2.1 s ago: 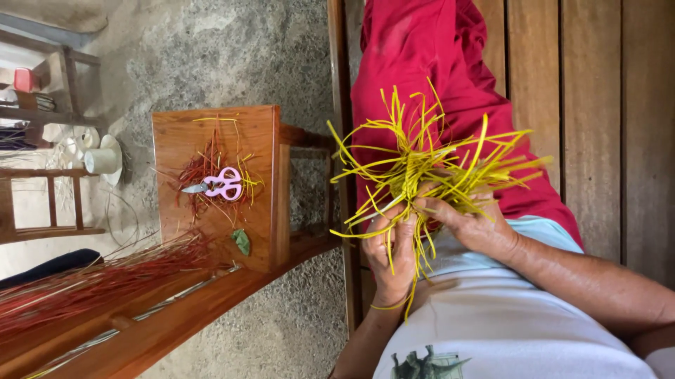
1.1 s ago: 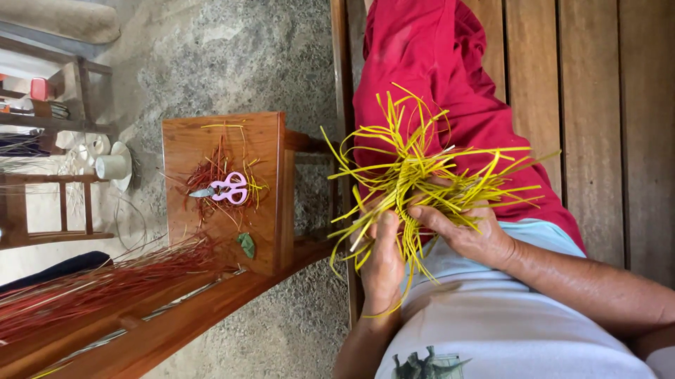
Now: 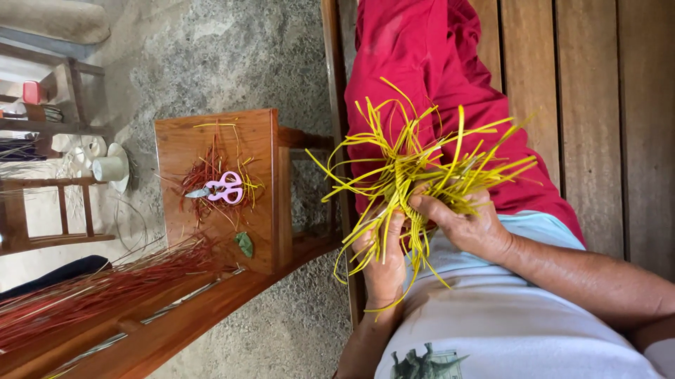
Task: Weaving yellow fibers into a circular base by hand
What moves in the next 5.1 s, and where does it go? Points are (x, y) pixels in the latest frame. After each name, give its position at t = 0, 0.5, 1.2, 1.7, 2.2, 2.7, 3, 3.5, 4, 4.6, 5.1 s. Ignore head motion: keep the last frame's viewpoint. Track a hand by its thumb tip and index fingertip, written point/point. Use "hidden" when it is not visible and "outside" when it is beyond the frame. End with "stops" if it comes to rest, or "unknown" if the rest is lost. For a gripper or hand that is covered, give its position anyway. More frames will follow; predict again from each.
yellow fiber weaving: (416, 181) (416, 185) (422, 181) (435, 167) (414, 179) (425, 178) stops
left hand: (402, 217)/(397, 207) (401, 218)/(399, 207) (408, 213)/(409, 210) (422, 264)/(414, 240) (404, 231)/(386, 207) (418, 215)/(411, 211) (419, 214)/(417, 211) (412, 216)/(412, 209) (418, 213)/(415, 207) (412, 216)/(412, 211) (412, 219)/(412, 214)
right hand: (417, 204)/(416, 199) (412, 211)/(413, 198) (414, 210)/(417, 208) (442, 189)/(444, 199) (419, 218)/(413, 214) (424, 202)/(419, 191) (424, 217)/(425, 203) (424, 203)/(423, 190) (430, 209)/(428, 199) (423, 209)/(420, 191) (425, 210)/(423, 198)

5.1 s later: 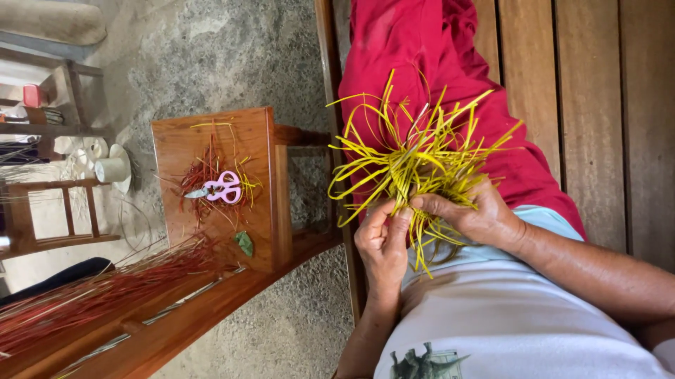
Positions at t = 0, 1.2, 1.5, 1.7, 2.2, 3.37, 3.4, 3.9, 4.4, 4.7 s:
left hand: (407, 215)/(407, 210) (409, 217)/(406, 208) (404, 212)/(405, 206) (409, 211)/(406, 205) (413, 212)/(410, 204) (395, 215)/(394, 209) (385, 215)/(386, 208) (411, 221)/(407, 217) (415, 222)/(407, 211) (415, 215)/(412, 210)
right hand: (419, 206)/(417, 193) (414, 197)/(411, 188) (412, 210)/(411, 195) (415, 208)/(411, 193) (423, 206)/(421, 190) (428, 204)/(425, 190) (429, 204)/(426, 190) (420, 230)/(414, 217) (425, 209)/(421, 206) (424, 214)/(425, 191)

